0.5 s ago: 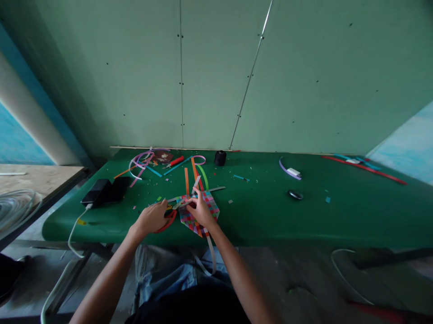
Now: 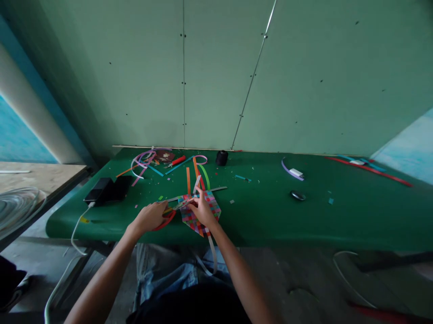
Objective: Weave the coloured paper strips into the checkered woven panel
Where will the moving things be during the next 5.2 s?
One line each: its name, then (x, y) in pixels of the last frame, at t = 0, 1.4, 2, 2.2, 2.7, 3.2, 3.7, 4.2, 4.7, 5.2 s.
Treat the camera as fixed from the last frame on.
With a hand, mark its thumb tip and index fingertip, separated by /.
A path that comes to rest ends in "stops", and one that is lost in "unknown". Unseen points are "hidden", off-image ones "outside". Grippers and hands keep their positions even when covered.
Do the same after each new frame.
scissors with red and yellow handles: (168, 214) (124, 202) stops
checkered woven panel: (200, 212) (198, 214) (196, 226) (195, 230) (194, 238) (194, 241) stops
left hand: (167, 216)/(166, 212) (161, 205)/(159, 201) (183, 232)/(185, 217) (177, 236)/(174, 229) (180, 228)/(182, 222) (182, 228)/(185, 223) (182, 228)/(186, 225) (180, 227)/(184, 223) (183, 227)/(186, 224) (183, 228)/(186, 228)
right hand: (189, 204)/(194, 186) (187, 202)/(186, 202) (181, 210)/(182, 208) (181, 217)/(183, 212) (178, 225)/(178, 220) (179, 213)/(178, 213) (180, 214)/(178, 216) (181, 218)/(176, 216) (181, 219)/(177, 218) (185, 214)/(176, 215)

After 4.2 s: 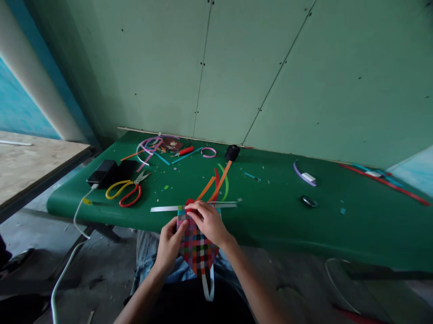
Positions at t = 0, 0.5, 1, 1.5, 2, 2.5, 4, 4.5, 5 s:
checkered woven panel: (200, 238) (201, 238) (201, 239) (201, 241) (202, 241) (203, 240) (204, 213) stops
left hand: (188, 221)/(190, 217) (190, 222)/(192, 218) (190, 222)/(192, 222) (191, 222)/(193, 224) (190, 222)/(192, 222) (191, 224)/(193, 221) (187, 205)/(190, 196) (187, 204)/(191, 191) (186, 204)/(191, 192)
right hand: (189, 211)/(184, 209) (189, 213)/(185, 211) (193, 208)/(184, 208) (194, 208)/(187, 209) (193, 211)/(186, 211) (192, 207)/(186, 207) (192, 200)/(190, 202) (194, 204)/(192, 208) (193, 199)/(192, 203)

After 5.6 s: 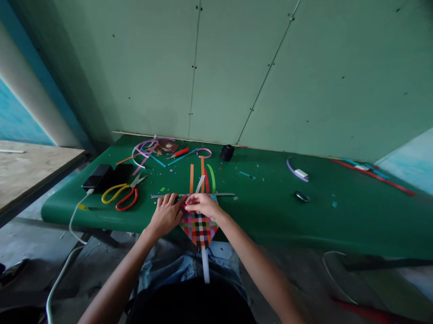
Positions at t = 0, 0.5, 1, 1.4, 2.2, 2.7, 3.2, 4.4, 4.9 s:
checkered woven panel: (200, 219) (199, 219) (198, 218) (198, 218) (196, 228) (196, 229) (196, 229) (197, 228) (197, 223)
left hand: (180, 207)/(187, 195) (181, 221)/(178, 212) (185, 230)/(182, 225) (185, 228)/(177, 224) (179, 235)/(175, 228) (180, 232)/(177, 227) (182, 229)/(185, 230) (183, 228)/(186, 229) (186, 226)/(188, 225)
right hand: (185, 208)/(186, 204) (187, 202)/(184, 199) (186, 203)/(185, 201) (187, 205)/(184, 203) (187, 207)/(186, 212) (185, 210)/(185, 213) (188, 208)/(186, 214) stops

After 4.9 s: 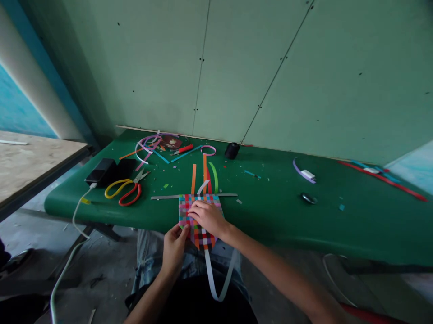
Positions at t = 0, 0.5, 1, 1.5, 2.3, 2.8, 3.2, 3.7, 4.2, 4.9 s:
checkered woven panel: (201, 221) (200, 220) (200, 219) (199, 222) (199, 228) (201, 235) (202, 235) (202, 236) (199, 231) (197, 225)
left hand: (190, 224)/(192, 223) (192, 224)/(194, 229) (193, 224)/(194, 229) (191, 223)/(193, 226) (186, 224)/(188, 226) (186, 226)/(189, 230) (187, 227)/(188, 234) (187, 228)/(189, 234) (185, 226)/(188, 229) (185, 223)/(188, 224)
right hand: (189, 213)/(188, 214) (190, 210)/(192, 213) (190, 216)/(191, 220) (191, 210)/(183, 207) (187, 218)/(183, 220) (186, 218)/(188, 221) (189, 220)/(190, 222) (189, 219)/(189, 223) (184, 218)/(185, 219) (188, 217)/(182, 217)

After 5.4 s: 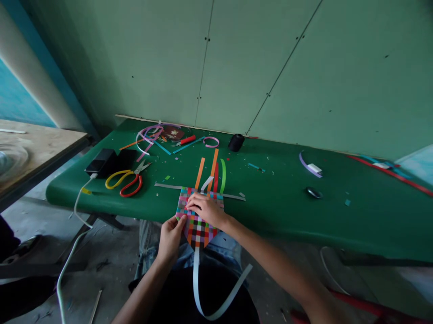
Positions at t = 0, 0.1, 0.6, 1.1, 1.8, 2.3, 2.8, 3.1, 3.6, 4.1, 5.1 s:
checkered woven panel: (200, 217) (200, 217) (200, 207) (199, 201) (199, 191) (200, 191) (200, 191) (203, 193) (207, 194) stops
left hand: (187, 215)/(189, 217) (187, 215)/(190, 217) (191, 209)/(192, 208) (187, 200)/(190, 190) (185, 183)/(186, 174) (185, 181)/(187, 173) (185, 183)/(189, 173) (187, 185)/(189, 174) (192, 187)/(196, 176) stops
right hand: (187, 207)/(185, 209) (187, 207)/(185, 210) (193, 213)/(185, 204) (193, 185)/(181, 178) (191, 179)/(182, 174) (188, 179)/(183, 173) (189, 180)/(184, 173) (190, 182)/(186, 175) (196, 183)/(191, 176) (199, 185)/(190, 173) (194, 182)/(195, 182)

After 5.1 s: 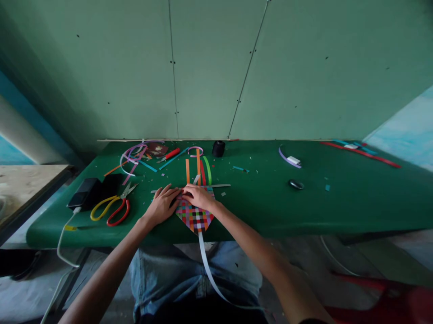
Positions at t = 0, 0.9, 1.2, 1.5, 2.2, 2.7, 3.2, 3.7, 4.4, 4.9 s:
checkered woven panel: (196, 209) (196, 210) (196, 210) (196, 210) (198, 208) (209, 209) (191, 211) stops
left hand: (179, 200)/(183, 190) (179, 201)/(183, 190) (179, 201)/(182, 190) (179, 201)/(182, 191) (127, 174)/(143, 177) (166, 209)/(164, 193) (177, 204)/(179, 192) (181, 198)/(184, 192) (182, 188)/(186, 187) (182, 209)/(188, 201)
right hand: (182, 196)/(183, 196) (182, 213)/(181, 195) (184, 197)/(180, 187) (184, 196)/(178, 192) (187, 196)/(181, 190) (200, 195)/(193, 189) (184, 195)/(175, 191) (197, 201)/(190, 201) (190, 201)/(183, 197) (191, 197)/(180, 190)

